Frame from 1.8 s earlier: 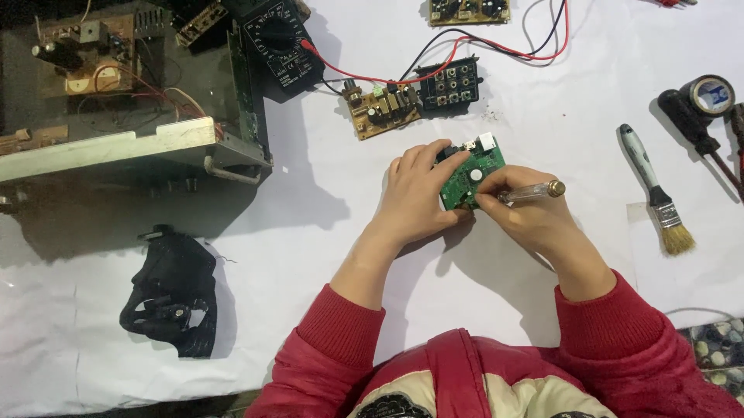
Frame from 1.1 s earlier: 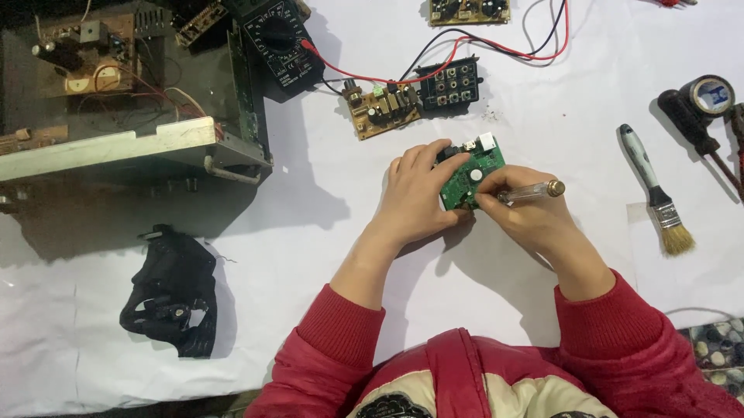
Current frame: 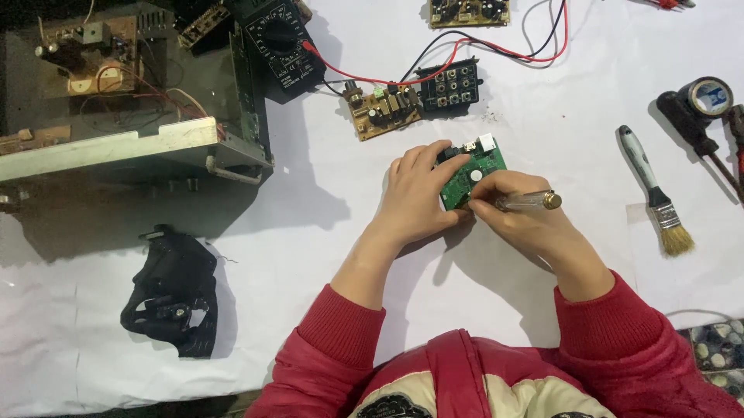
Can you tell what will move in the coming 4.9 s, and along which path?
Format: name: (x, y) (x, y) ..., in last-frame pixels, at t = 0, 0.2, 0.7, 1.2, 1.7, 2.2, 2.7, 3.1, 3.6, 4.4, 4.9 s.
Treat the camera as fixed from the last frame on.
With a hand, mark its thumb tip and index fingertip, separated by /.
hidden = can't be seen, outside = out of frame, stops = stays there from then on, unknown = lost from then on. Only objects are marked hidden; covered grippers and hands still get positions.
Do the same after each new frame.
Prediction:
clear tester screwdriver with brass cap: (516, 202) (516, 202) (515, 206) (511, 217) (511, 218) (509, 220) (511, 218) (519, 212) (539, 197) (541, 175) (542, 189)
right hand: (476, 205)/(473, 196) (473, 206)/(472, 197) (471, 209)/(468, 200) (468, 215)/(463, 205) (467, 215)/(463, 205) (467, 217)/(461, 208) (468, 214)/(463, 205) (474, 203)/(469, 198) (481, 198)/(482, 186) (477, 193)/(489, 182) (477, 193)/(485, 187)

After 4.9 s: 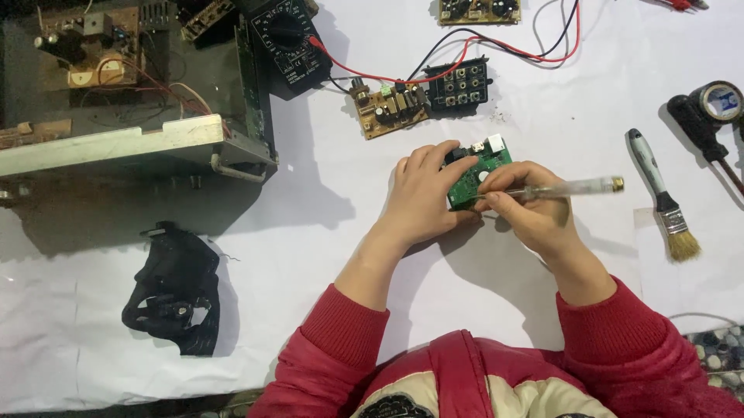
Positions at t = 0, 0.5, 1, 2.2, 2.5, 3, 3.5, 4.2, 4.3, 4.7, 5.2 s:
clear tester screwdriver with brass cap: (551, 192) (551, 179) (547, 179) (559, 183) (560, 172) (559, 177) (546, 185) (544, 188) (544, 190) (536, 194) (536, 194)
left hand: (471, 218)/(476, 160) (471, 218)/(476, 160) (473, 218)/(476, 160) (470, 218)/(477, 160) (472, 218)/(476, 159) (466, 219)/(474, 142) stops
right hand: (485, 194)/(492, 189) (487, 192)/(503, 185) (483, 191)/(499, 187) (496, 188)/(510, 180) (499, 181)/(513, 176) (496, 180)/(510, 177) (496, 190)/(499, 186) (493, 194)/(495, 190) (490, 203)/(493, 199) (491, 206)/(486, 199) (489, 211)/(484, 205)

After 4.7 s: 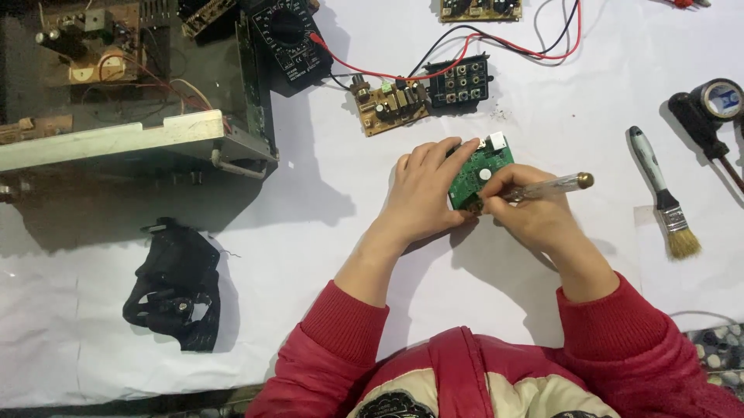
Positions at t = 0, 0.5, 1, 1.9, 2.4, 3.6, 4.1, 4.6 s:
clear tester screwdriver with brass cap: (536, 192) (536, 191) (534, 193) (545, 184) (554, 180) (555, 177) (546, 176) (549, 176)
left hand: (464, 219)/(477, 141) (464, 217)/(476, 141) (465, 217)/(476, 139) (466, 217)/(480, 154) (462, 217)/(479, 156) (463, 215)/(477, 145) stops
right hand: (491, 204)/(487, 196) (489, 209)/(484, 202) (488, 211)/(484, 205) (489, 203)/(491, 196) (495, 194)/(499, 187) (492, 182)/(501, 176) (493, 186)/(498, 182) (496, 189)/(501, 184)

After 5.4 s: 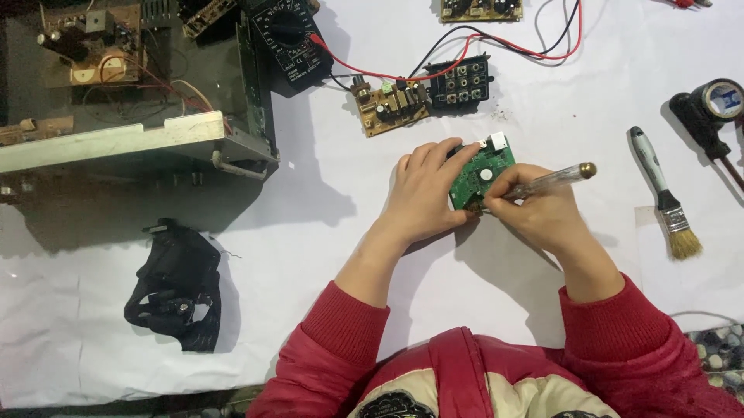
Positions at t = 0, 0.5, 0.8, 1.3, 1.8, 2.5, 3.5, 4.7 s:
clear tester screwdriver with brass cap: (539, 186) (534, 189) (552, 180) (549, 175) (552, 173) (549, 175) (541, 181) (536, 185)
right hand: (491, 203)/(492, 195) (486, 207)/(487, 199) (501, 200)/(501, 190) (506, 194)/(504, 183) (508, 188)/(507, 179) (508, 191)/(507, 182) (503, 196)/(500, 188) (494, 196)/(495, 189)

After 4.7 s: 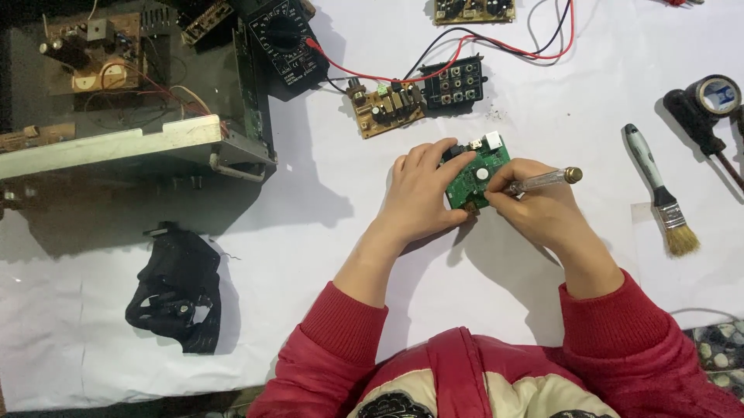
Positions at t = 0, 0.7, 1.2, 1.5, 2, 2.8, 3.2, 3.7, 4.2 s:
clear tester screwdriver with brass cap: (531, 183) (529, 184) (527, 185) (526, 183) (526, 182) (548, 175) (545, 174) (543, 178) (562, 170)
right hand: (490, 195)/(491, 188) (489, 194)/(489, 187) (485, 196)/(486, 190) (482, 198)/(484, 190) (483, 199)/(484, 191) (488, 188)/(497, 180) (490, 193)/(497, 183) (493, 194)/(495, 185) (508, 182)/(507, 174)

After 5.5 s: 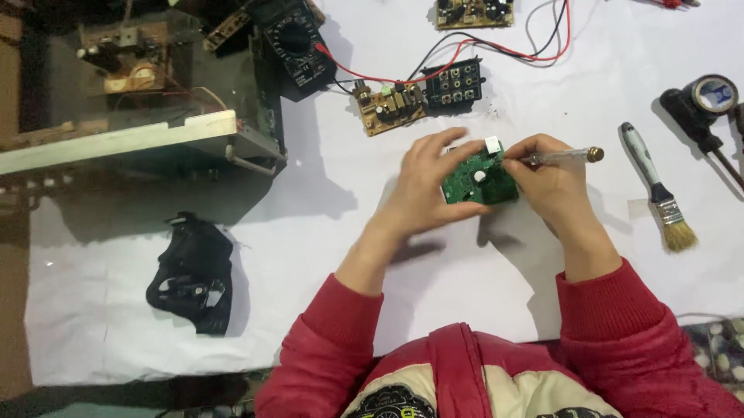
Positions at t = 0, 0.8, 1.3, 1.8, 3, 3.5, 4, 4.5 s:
clear tester screwdriver with brass cap: (553, 158) (545, 157) (550, 150) (538, 159) (527, 156) (539, 155) (523, 170) (540, 165)
left hand: (488, 224)/(486, 149) (543, 366)/(555, 307) (413, 272)/(407, 234) (518, 380)/(501, 280) (466, 220)/(473, 137) stops
right hand: (508, 165)/(508, 158) (501, 168)/(501, 161) (505, 163)/(506, 156) (499, 173)/(499, 164) (499, 167)/(496, 167) (494, 176)/(495, 173) (480, 185)/(482, 179) (499, 182)/(502, 172)

